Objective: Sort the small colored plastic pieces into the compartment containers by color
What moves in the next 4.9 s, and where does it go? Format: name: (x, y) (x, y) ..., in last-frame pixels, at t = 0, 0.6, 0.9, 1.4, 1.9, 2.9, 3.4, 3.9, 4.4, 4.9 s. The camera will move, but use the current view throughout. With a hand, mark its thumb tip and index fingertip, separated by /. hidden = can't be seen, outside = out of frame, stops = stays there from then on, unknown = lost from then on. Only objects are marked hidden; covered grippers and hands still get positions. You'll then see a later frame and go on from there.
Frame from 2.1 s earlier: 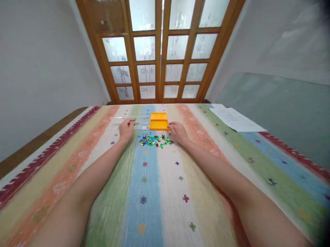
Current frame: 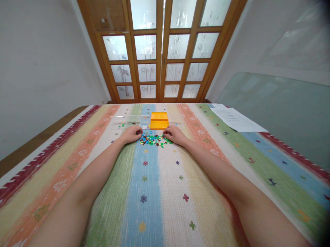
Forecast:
small blue plastic piece: hidden hidden hidden (169, 127) (178, 123) (175, 126) hidden hidden hidden hidden
right hand: (165, 134)/(164, 135) (166, 135)/(164, 136) (165, 136)/(164, 136) (170, 128)/(169, 128) (179, 121)/(179, 122) (177, 124)/(175, 123) (176, 125)/(173, 125) (171, 136)/(167, 137) (169, 135)/(168, 136) (176, 125)/(175, 125)

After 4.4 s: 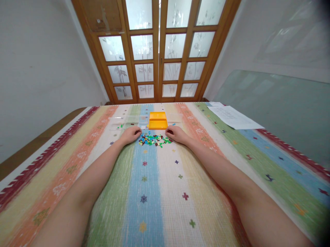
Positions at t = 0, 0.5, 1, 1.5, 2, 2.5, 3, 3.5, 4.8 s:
small brown plastic piece: hidden hidden hidden hidden hidden hidden hidden (143, 134) (132, 125)
left hand: (141, 133)/(141, 135) (141, 133)/(142, 134) (142, 132)/(142, 134) (141, 132)/(141, 134) (141, 133)/(141, 134) (141, 133)/(142, 134) (142, 137)/(144, 136) (143, 136)/(144, 135) (130, 125)/(131, 123)
right hand: (168, 134)/(167, 135) (175, 125)/(173, 125) (176, 124)/(175, 124) (177, 123)/(175, 123) (179, 123)/(177, 122) (174, 128)/(170, 127) (169, 132)/(166, 133) (168, 133)/(164, 134) (168, 134)/(164, 135)

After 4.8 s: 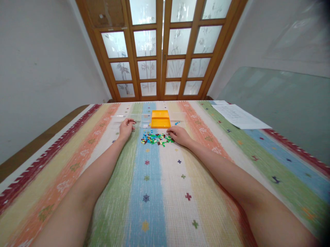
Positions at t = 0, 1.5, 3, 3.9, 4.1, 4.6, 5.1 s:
left hand: (132, 123)/(133, 121) (151, 136)/(152, 136) (119, 122)/(120, 119) (116, 121)/(118, 120) (118, 120)/(118, 120) (139, 126)/(140, 126) (142, 133)/(145, 133)

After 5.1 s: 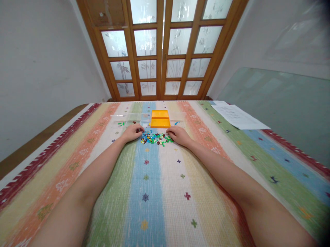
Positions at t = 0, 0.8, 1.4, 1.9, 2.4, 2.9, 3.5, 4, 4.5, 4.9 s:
left hand: (141, 133)/(144, 132) (144, 130)/(144, 131) (143, 128)/(144, 129) (144, 123)/(142, 124) (142, 123)/(141, 122) (143, 123)/(143, 121) (145, 130)/(146, 130) (143, 129)/(144, 130) (142, 124)/(141, 123) (142, 123)/(142, 119)

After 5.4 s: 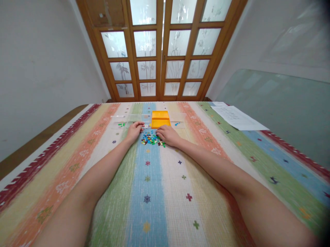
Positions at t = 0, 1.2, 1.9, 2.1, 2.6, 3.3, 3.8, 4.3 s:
small blue plastic piece: hidden hidden hidden (155, 133) (176, 123) hidden hidden hidden
left hand: (142, 126)/(145, 124) (146, 133)/(147, 133) stops
right hand: (157, 134)/(156, 135) (154, 135)/(151, 132) (155, 133)/(154, 136) (156, 131)/(155, 134) (179, 119)/(174, 121) (171, 126)/(169, 126) (174, 127)/(172, 127) (174, 126)/(171, 126)

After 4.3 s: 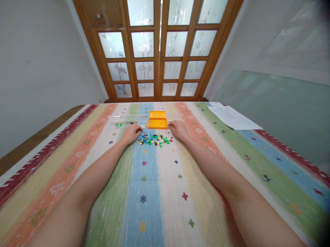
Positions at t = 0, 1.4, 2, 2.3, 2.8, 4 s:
small brown plastic piece: hidden hidden (144, 133) (137, 125) (132, 123) (132, 124)
left hand: (141, 132)/(143, 132) (144, 135)/(145, 136) (143, 134)/(144, 134) (137, 127)/(137, 126) (132, 123)/(131, 122) (140, 143)/(140, 143)
right hand: (171, 126)/(168, 126) (164, 131)/(162, 132) stops

